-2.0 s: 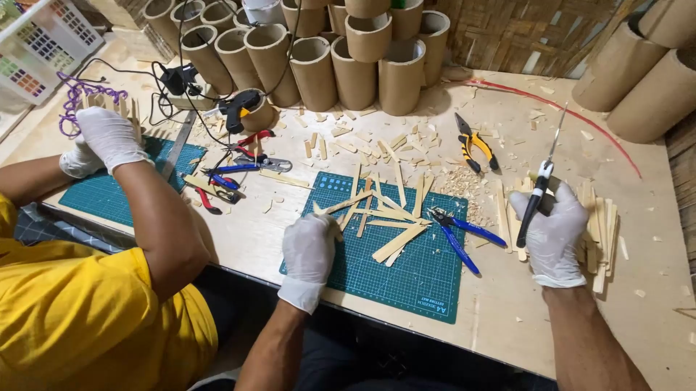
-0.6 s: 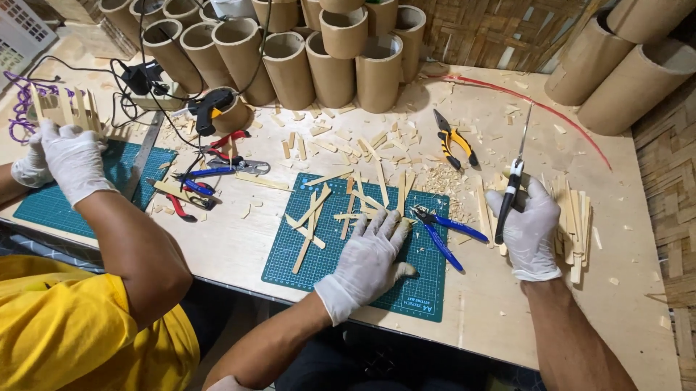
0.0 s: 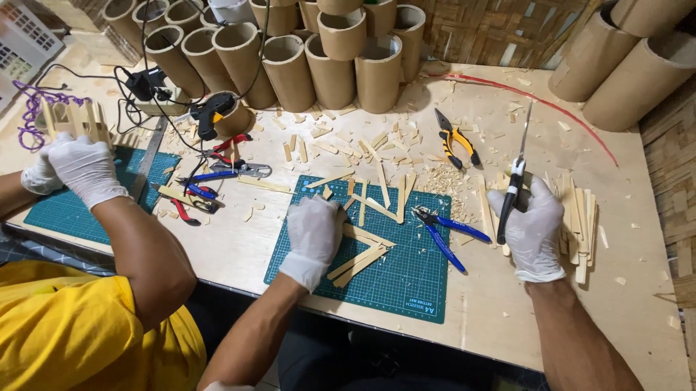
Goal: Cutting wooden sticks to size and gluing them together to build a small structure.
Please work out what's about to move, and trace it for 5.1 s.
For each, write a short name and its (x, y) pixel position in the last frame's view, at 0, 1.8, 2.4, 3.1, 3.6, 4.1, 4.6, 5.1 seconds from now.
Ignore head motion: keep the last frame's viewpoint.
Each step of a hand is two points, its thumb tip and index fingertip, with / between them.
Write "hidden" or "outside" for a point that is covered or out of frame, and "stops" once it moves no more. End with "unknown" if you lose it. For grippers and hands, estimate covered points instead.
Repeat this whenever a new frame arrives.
black and white scissors: (517, 174) (515, 170) (513, 172) (496, 184) (479, 191) (509, 179) (521, 175) (517, 175)
bunch of cut wooden sticks: (353, 226) (361, 224) (354, 232) (350, 224) (350, 224) (338, 219) (327, 217) (300, 198)
short wooden template stick: hidden (405, 196) (406, 200) (417, 185) (455, 197) (483, 183) stops
left hand: (340, 218)/(333, 216) (375, 227)/(383, 216) (393, 231)/(396, 226) (429, 195)/(421, 193) (461, 216)/(451, 210) (408, 246)/(392, 208) (378, 274)/(361, 230) (337, 215)/(325, 192)
right hand: (491, 193)/(513, 169) (489, 192)/(512, 168) (488, 192)/(508, 170) (455, 209)/(475, 188) (449, 218)/(465, 196) (476, 202)/(493, 179) (485, 199)/(503, 176) (481, 199)/(501, 177)

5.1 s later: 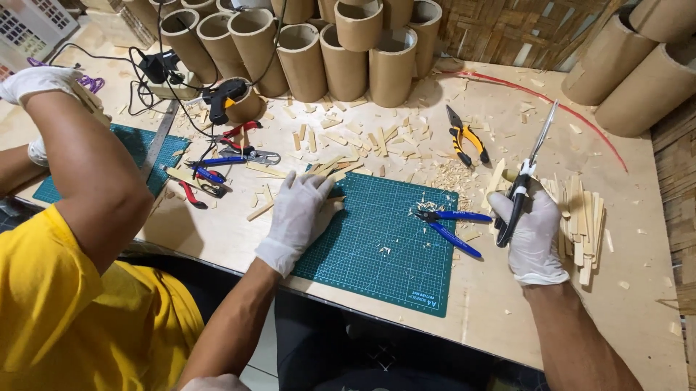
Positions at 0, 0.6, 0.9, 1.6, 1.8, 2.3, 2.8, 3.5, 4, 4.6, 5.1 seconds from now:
black and white scissors: (525, 174) (524, 175) (526, 175) (520, 174) (505, 180) (471, 197) (435, 204) (398, 220) (390, 217) stops
bunch of cut wooden sticks: (307, 187) (269, 200) (258, 209) (247, 204) (257, 202) stops
short wooden template stick: (496, 179) (493, 181) (496, 180) (491, 182) (478, 186) (449, 198) (391, 142) (391, 139) (402, 143) (413, 154) (420, 163)
left hand: (343, 206)/(332, 183) (317, 178)/(308, 186) (279, 182)/(277, 186) (301, 195)/(291, 178) (384, 192)/(381, 176) (461, 210)/(458, 210) (393, 148)/(392, 154) (394, 147)/(397, 142) (402, 152)/(404, 141) (415, 163)/(421, 159) (420, 167)/(426, 161)
right hand: (488, 196)/(509, 176) (488, 194)/(504, 174) (490, 194)/(505, 174) (487, 195)/(500, 177) (473, 202)/(487, 192) (441, 215)/(458, 188) (428, 245)/(439, 202) (408, 239)/(415, 218) (420, 222)/(412, 208) (450, 203)/(444, 185) (436, 219)/(468, 151)

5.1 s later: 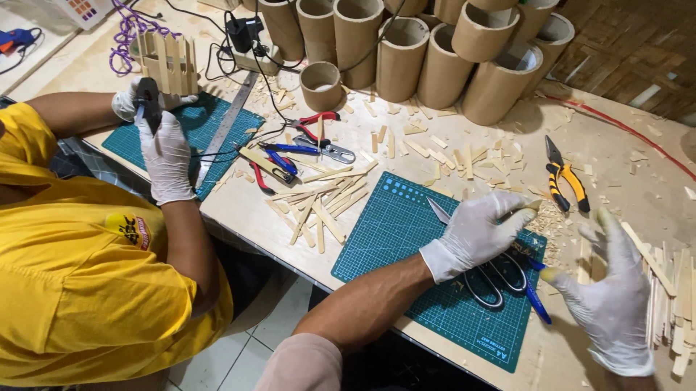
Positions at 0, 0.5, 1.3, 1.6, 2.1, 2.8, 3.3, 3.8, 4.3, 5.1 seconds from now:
blue-handled flush cutters: (535, 285) (535, 285) (534, 267) (535, 273) stops
short wooden template stick: (533, 206) (509, 182) (492, 167) (492, 169) (514, 195) (524, 210) (524, 213) (525, 210) (518, 216) (520, 215)
flat wooden craft stick: hidden hidden hidden hidden (643, 263) (534, 200) (535, 199) (527, 193) (517, 203) (517, 200)
left hand: (531, 211)/(537, 204) (514, 189)/(520, 184) (501, 178)/(501, 180) (496, 180)/(504, 183) (518, 203)/(519, 200) (535, 221)/(529, 206) (532, 226)/(527, 205) (531, 223)/(524, 204) (520, 206)/(528, 200) (525, 218)/(530, 209)
right hand: (541, 274)/(598, 208) (554, 270)/(557, 248) (522, 264)/(532, 254) (612, 274)/(631, 284) (633, 277)/(644, 273) (530, 233)/(539, 221) (532, 234)/(541, 223) (520, 236)/(532, 220) (519, 246)/(529, 227) (513, 247)/(529, 235)

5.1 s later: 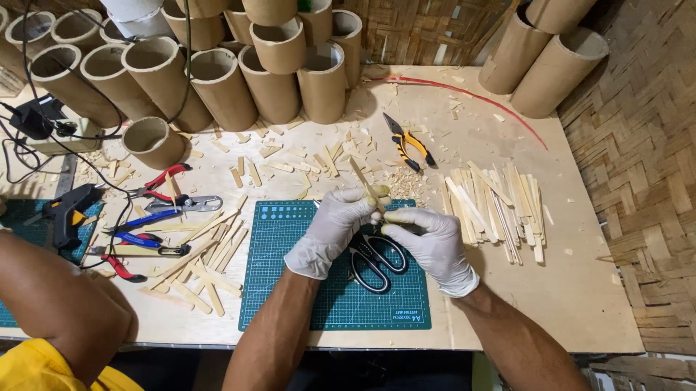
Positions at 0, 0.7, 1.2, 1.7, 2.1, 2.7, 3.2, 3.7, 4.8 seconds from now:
black and white scissors: (357, 243) (357, 243) (351, 238) (356, 234) (442, 210) (420, 294) (396, 304) (391, 301) (380, 291)
short wooden template stick: (374, 198) (378, 195) (323, 163) (323, 163) (357, 184) (358, 271) (362, 283) (357, 284) (350, 285)
flat wooden craft stick: (367, 186) (368, 184) (321, 149) (322, 149) (357, 180) (363, 261) (367, 272) (362, 274) (348, 283)
left hand: (380, 198)/(384, 187) (380, 187)/(381, 180) (327, 166)/(337, 161) (325, 161)/(333, 161) (360, 180)/(368, 181) (355, 279)/(363, 270) (360, 292)/(366, 286) (357, 292)/(367, 286) (351, 287)/(359, 296)
right hand: (379, 228)/(385, 213) (385, 218)/(389, 207) (358, 277)/(367, 234) (376, 268)/(376, 236) (458, 263)/(417, 222) (425, 333)/(417, 303) (399, 339)/(393, 311) (393, 333)/(389, 317) (378, 315)/(393, 317)

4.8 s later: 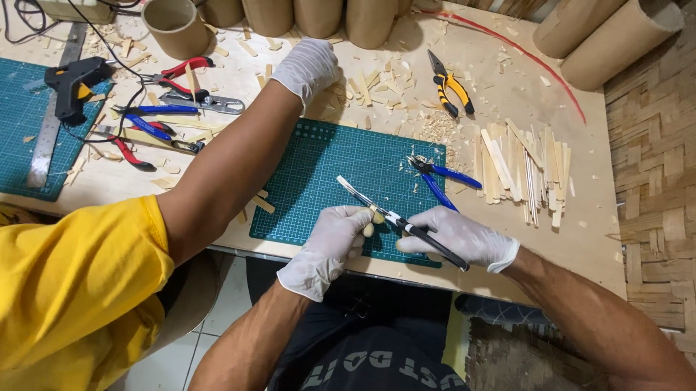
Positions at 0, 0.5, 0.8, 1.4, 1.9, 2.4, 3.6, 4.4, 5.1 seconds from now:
black and white scissors: (401, 223) (427, 182) (415, 178) (397, 205) (393, 205) (391, 207) (446, 216) (450, 243) (451, 248)
short wooden template stick: (373, 211) (365, 200) (362, 183) (375, 175) (373, 174) (375, 177) (382, 194) (394, 221) (398, 227)
flat wooden craft stick: (372, 209) (365, 198) (362, 181) (375, 172) (373, 172) (376, 174) (385, 193) (397, 222) (400, 227)
left hand: (374, 213)/(380, 222) (362, 202)/(378, 199) (364, 188)/(367, 184) (371, 180)/(372, 188) (368, 178)/(369, 185) (373, 181)/(374, 187) (383, 197)/(380, 202) (394, 222)/(380, 193) (393, 224)/(383, 203)
right hand: (395, 244)/(408, 250) (415, 219)/(430, 182) (404, 227)/(413, 183) (393, 250)/(383, 205) (381, 247)/(385, 203) (381, 236)/(382, 205) (451, 250)/(426, 227) (470, 278)/(445, 240) (469, 284)/(441, 253)

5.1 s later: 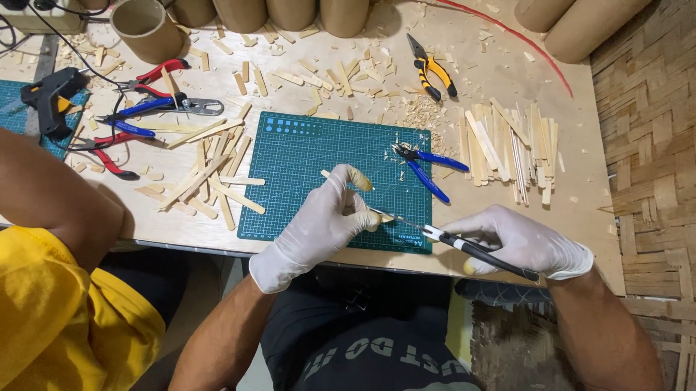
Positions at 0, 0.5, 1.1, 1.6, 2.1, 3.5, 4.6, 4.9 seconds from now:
black and white scissors: (440, 236) (439, 237) (444, 236) (417, 184) (397, 182) (406, 173) stops
short wooden template stick: (384, 218) (385, 217) (387, 217) (347, 152) (363, 145) (398, 132) (394, 139) (404, 141)
flat wooden craft stick: (386, 218) (387, 218) (389, 217) (348, 149) (365, 145) (402, 141) (399, 144) (408, 146)
left hand: (379, 216)/(367, 196) (383, 216)/(363, 181) (388, 217)/(362, 180) (345, 154)/(353, 151) (352, 140)/(362, 136) (394, 126)/(403, 128) (357, 117)/(354, 120) (394, 137)/(387, 123)
right hand: (459, 270)/(432, 241) (463, 270)/(431, 237) (455, 273)/(447, 233) (420, 222)/(420, 185) (381, 193)/(381, 173) (419, 160)/(409, 155) (421, 150)/(427, 149) (416, 155)/(422, 152)

